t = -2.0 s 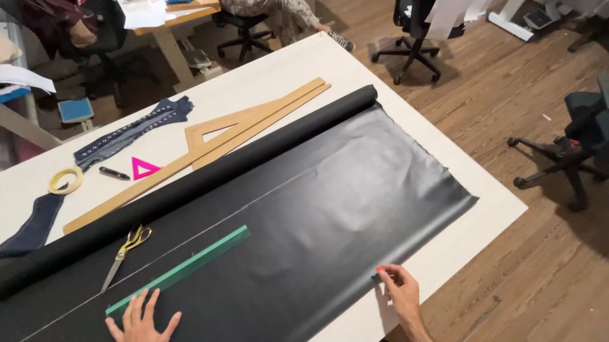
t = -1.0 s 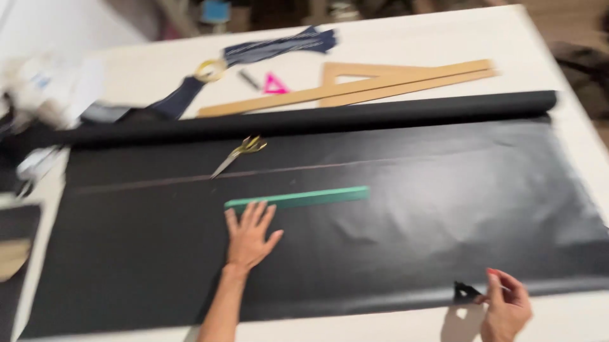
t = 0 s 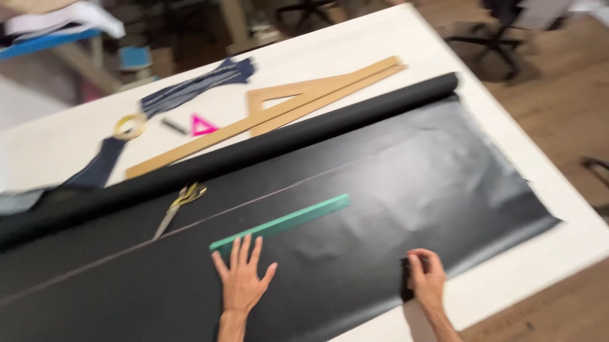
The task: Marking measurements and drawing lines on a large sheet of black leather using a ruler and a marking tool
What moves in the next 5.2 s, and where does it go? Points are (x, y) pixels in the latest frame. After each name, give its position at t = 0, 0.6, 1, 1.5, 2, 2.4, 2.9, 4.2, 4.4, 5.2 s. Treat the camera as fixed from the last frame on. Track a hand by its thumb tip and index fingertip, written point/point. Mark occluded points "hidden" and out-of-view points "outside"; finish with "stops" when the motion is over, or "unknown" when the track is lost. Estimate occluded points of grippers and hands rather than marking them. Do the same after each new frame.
green transparent ruler: (281, 224) (299, 218) (295, 220) (295, 222) (297, 228) (299, 228) (304, 226) (303, 205) stops
small red tailor's chalk: (412, 253) (406, 261) (405, 259) (404, 257) (401, 255) (401, 254) (405, 255) (399, 246) (366, 225) (275, 203)
left hand: (275, 265)/(259, 238) (291, 257)/(276, 230) (292, 257)/(277, 232) (294, 261)/(277, 234) (296, 270)/(279, 242) (296, 269)/(279, 241) (297, 268)/(280, 241) (298, 245)/(280, 218) stops
right hand: (412, 256)/(412, 254) (408, 260)/(406, 261) (408, 258)/(406, 260) (405, 257)/(403, 258) (402, 254)/(401, 256) (402, 254)/(400, 256) (406, 256)/(407, 254) (400, 245)/(402, 246) (364, 227)/(370, 225) (276, 204)/(273, 199)

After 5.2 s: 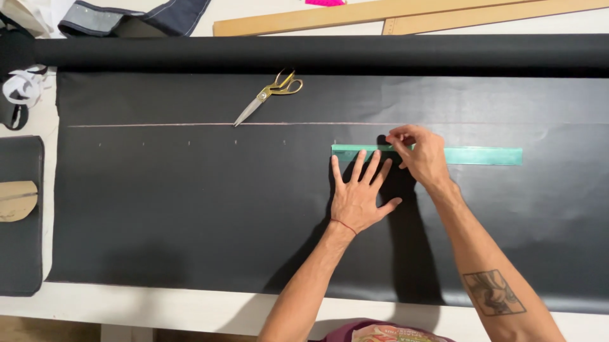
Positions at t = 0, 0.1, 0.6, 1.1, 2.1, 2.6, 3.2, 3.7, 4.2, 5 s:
small red tailor's chalk: (389, 139) (391, 137) (391, 141) (390, 139) (391, 137) (480, 137) (446, 142) (442, 141) (440, 141) (562, 228)
left hand: (399, 201)/(390, 160) (399, 201)/(391, 160) (399, 200)/(392, 161) (399, 200)/(391, 159) (399, 200)/(391, 159) (408, 201)/(402, 160) (410, 199)/(405, 159) (408, 199)/(404, 158) (408, 199)/(403, 158) (411, 201)/(405, 163)
right hand: (389, 140)/(387, 133) (392, 139)/(390, 131) (390, 145)/(387, 139) (391, 143)/(390, 138) (391, 139)/(392, 135) (481, 138)/(480, 133) (447, 144)/(445, 137) (442, 145)/(439, 141) (440, 145)/(439, 141) (565, 227)/(567, 226)

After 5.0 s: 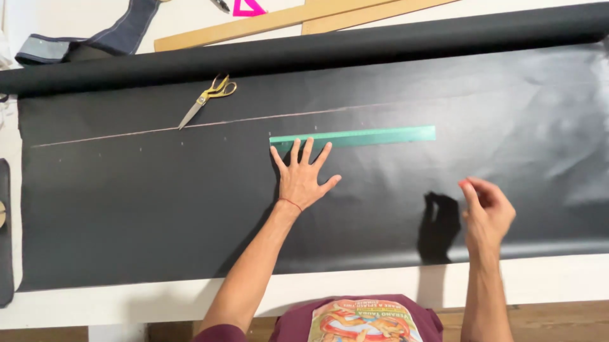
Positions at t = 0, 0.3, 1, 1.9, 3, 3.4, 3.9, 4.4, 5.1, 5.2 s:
green transparent ruler: (352, 139) (423, 154) (453, 129) (450, 122) stops
small red tailor's chalk: (463, 182) (519, 215) (559, 180) (414, 117) (410, 119) (418, 111) (484, 108) (462, 114) stops
left hand: (339, 177)/(329, 144) (399, 196)/(389, 157) (429, 175)/(415, 135) (428, 174)/(417, 132) (429, 173)/(416, 131) stops
right hand: (464, 181)/(468, 180) (523, 215)/(525, 211) (562, 179)/(564, 175) (413, 116)/(414, 111) (410, 121)/(408, 118) (417, 112)/(415, 105) (486, 107)/(484, 105) (461, 115)/(460, 109) (459, 114)/(458, 110) (459, 118)/(458, 116)

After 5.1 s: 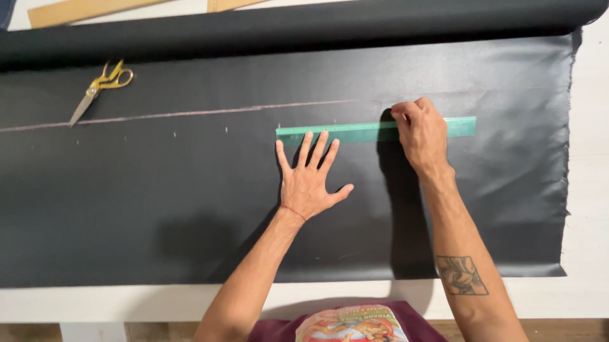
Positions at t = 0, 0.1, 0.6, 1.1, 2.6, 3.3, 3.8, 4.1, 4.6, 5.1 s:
green transparent ruler: (375, 132) (374, 131) (375, 132) (373, 137) (506, 126) (501, 124) (498, 124) (499, 122) stops
small red tailor's chalk: (395, 113) (394, 117) (395, 117) (490, 217) (540, 147) (458, 113) (454, 109) (450, 111) (567, 89) (521, 108)
left hand: (351, 185)/(338, 141) (350, 185)/(337, 141) (350, 187)/(338, 142) (349, 190)/(334, 144) (454, 179)/(448, 137) (454, 176)/(448, 134) (452, 176)/(445, 134) (452, 177)/(445, 134) (458, 177)/(449, 133) (465, 176)/(464, 131)
right hand: (395, 115)/(394, 111) (394, 120)/(394, 117) (395, 120)/(395, 118) (490, 215)/(493, 216) (541, 146)/(544, 142) (459, 114)/(456, 110) (454, 112)/(455, 107) (451, 114)/(452, 110) (566, 89)/(571, 89) (520, 109)/(523, 100)

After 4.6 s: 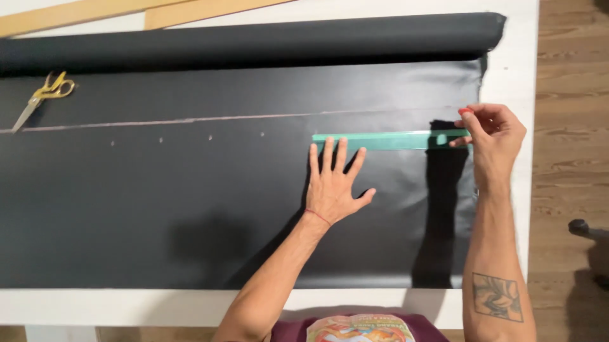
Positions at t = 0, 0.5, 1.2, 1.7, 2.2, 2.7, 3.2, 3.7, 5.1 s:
green transparent ruler: (411, 141) (413, 140) (410, 140) (408, 140) (411, 139) (411, 139) (403, 180) (374, 243) outside
small red tailor's chalk: (465, 111) (431, 126) (433, 127) (428, 125) (429, 128) (429, 126) (499, 195) (470, 239) (54, 283)
left hand: (374, 189)/(364, 148) (381, 189)/(377, 146) (380, 187)/(376, 145) (379, 188)/(374, 145) (379, 187)/(376, 145) (379, 186)/(375, 144) (375, 224)/(367, 187) (329, 281)/(317, 254) outside
right hand: (464, 111)/(468, 111) (431, 127)/(433, 119) (434, 128)/(434, 119) (428, 127)/(428, 123) (430, 129)/(430, 126) (429, 129)/(430, 126) (499, 197)/(502, 196) (470, 243)/(471, 236) (56, 284)/(57, 285)

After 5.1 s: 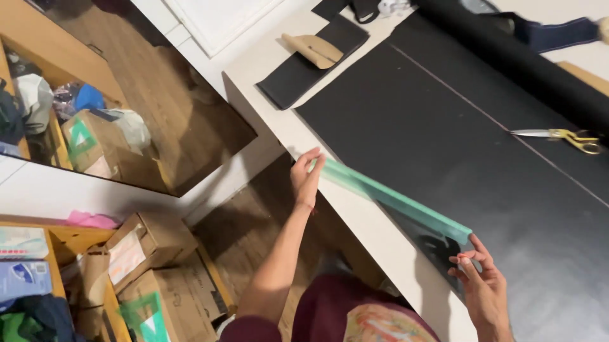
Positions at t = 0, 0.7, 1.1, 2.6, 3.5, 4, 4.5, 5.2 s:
green transparent ruler: (390, 199) (355, 135) (350, 122) (351, 123) (349, 123) (349, 123) (351, 125) (353, 130)
small red tailor's chalk: (462, 256) (390, 191) (391, 183) (351, 113) (347, 116) (349, 116) (362, 112) (378, 140)
left hand: (323, 156)/(322, 155) (322, 127)/(334, 109) (320, 126)/(332, 108) (322, 131)/(335, 111) (322, 132)/(334, 111) (323, 132)/(335, 111) (323, 133)/(335, 113) (325, 139)/(341, 120)
right hand: (463, 259)/(461, 260) (391, 189)/(390, 192) (391, 182)/(393, 185) (351, 112)/(354, 115) (344, 116)/(349, 116) (346, 116)/(351, 116) (362, 112)/(365, 112) (376, 141)/(381, 138)

